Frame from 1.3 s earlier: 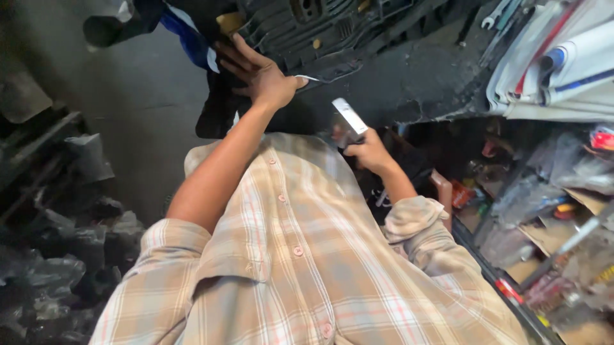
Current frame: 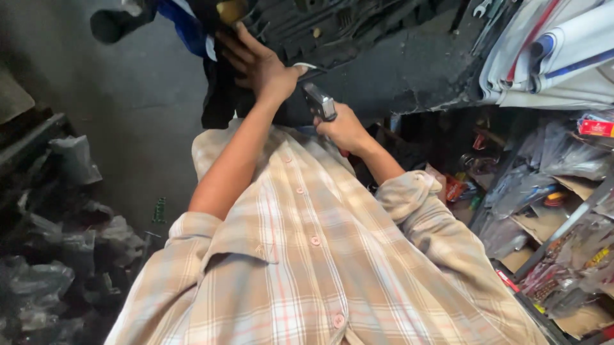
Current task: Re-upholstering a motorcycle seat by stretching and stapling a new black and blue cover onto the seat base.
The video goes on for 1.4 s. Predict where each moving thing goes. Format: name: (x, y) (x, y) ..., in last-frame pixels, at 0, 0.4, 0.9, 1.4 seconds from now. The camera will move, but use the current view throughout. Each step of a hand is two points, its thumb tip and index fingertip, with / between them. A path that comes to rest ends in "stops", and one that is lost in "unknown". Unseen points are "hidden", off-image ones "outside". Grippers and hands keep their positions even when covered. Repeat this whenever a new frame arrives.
metal staple gun: (320, 103) (314, 94) (313, 84) (317, 105)
left hand: (304, 66)/(232, 25) (301, 63)/(233, 20) (298, 86)/(244, 29) (276, 76)/(252, 42)
right hand: (318, 129)/(313, 117) (316, 116)/(316, 113) (314, 110)/(317, 112) (315, 125)/(319, 111)

